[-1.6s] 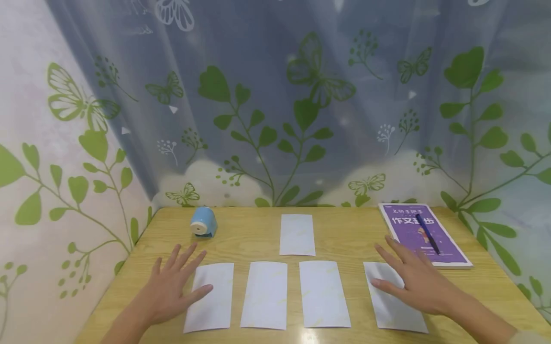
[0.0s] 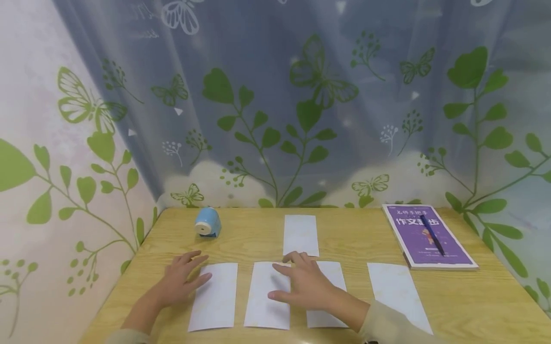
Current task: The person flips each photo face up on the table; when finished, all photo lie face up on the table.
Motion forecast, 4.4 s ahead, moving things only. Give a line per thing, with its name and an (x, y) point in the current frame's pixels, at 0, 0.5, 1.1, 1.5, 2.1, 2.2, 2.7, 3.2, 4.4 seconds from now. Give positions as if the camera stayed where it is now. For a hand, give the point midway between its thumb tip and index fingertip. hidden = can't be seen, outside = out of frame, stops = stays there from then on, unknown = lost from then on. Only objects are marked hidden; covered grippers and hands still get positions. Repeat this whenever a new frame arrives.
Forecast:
photo of a man in dark clothes: (214, 296) (214, 296) (214, 296) (213, 293) (201, 273) (204, 279) (208, 283) (206, 289) (205, 292)
left hand: (213, 259) (214, 261) (212, 262) (210, 258) (204, 237) (207, 236) (223, 244) (230, 253) (234, 250)
right hand: (271, 274) (247, 288) (219, 312) (218, 311) (210, 286) (211, 283) (216, 284) (221, 298) (236, 282)

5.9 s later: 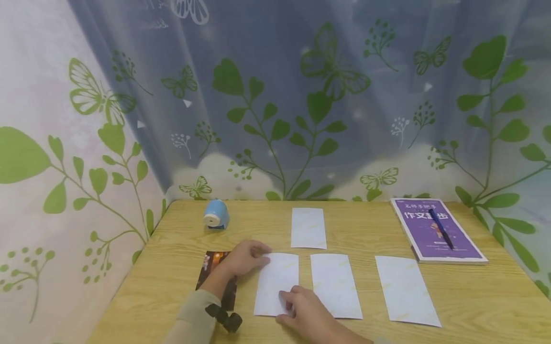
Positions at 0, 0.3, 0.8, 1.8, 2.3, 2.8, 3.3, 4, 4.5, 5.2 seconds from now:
photo of yellow autumn leaves: (277, 284) (275, 276) (270, 262) (273, 281) stops
photo of a dog: (308, 227) (308, 227) (308, 227) (308, 227) (308, 227) (308, 227) (308, 227) (308, 226) (307, 224) (306, 212)
left hand: (271, 250) (269, 239) (267, 226) (287, 239) (287, 248) (286, 248) (287, 226) (299, 210) (297, 213) (291, 205)
right hand: (278, 303) (278, 296) (277, 281) (282, 281) (284, 288) (284, 290) (306, 259) (308, 239) (308, 241) (312, 223)

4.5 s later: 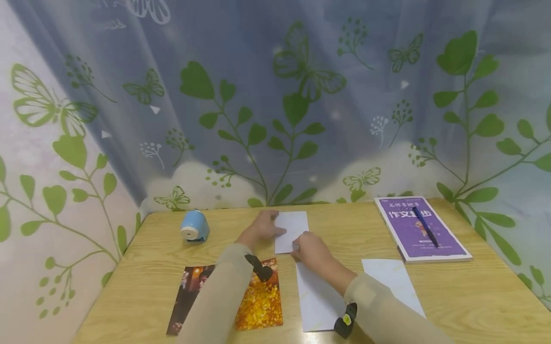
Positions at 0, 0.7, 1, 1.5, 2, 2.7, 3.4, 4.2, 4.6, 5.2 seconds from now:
photo of a dog: (291, 230) (290, 217) (291, 221) (289, 231) stops
photo of a steak dish: (320, 297) (320, 297) (320, 297) (320, 297) (320, 297) (320, 297) (320, 297) (321, 290) (321, 275) (324, 284)
left hand: (282, 219) (274, 211) (279, 204) (283, 208) (286, 214) (299, 223) (306, 252) (310, 248) (309, 230) (321, 242)
right hand: (293, 248) (296, 229) (298, 216) (293, 239) (297, 250) (302, 238) (322, 283) (319, 309) (331, 293) (336, 293)

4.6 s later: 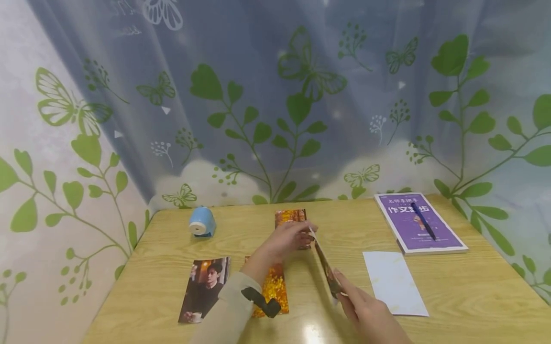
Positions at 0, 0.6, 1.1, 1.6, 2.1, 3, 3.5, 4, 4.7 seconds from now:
photo of a steak dish: (325, 263) (327, 273) (327, 284) (324, 286) stops
photo of a mountain landscape: (394, 283) (394, 283) (394, 283) (394, 283) (394, 283) (392, 280) (388, 271) (389, 267) (388, 279)
left hand: (312, 224) (323, 236) (325, 248) (323, 251) (328, 247) (363, 248) (365, 236) (370, 221) (376, 243)
right hand: (334, 280) (338, 283) (335, 292) (337, 296) (351, 297) (381, 297) (383, 289) (401, 275) (404, 290)

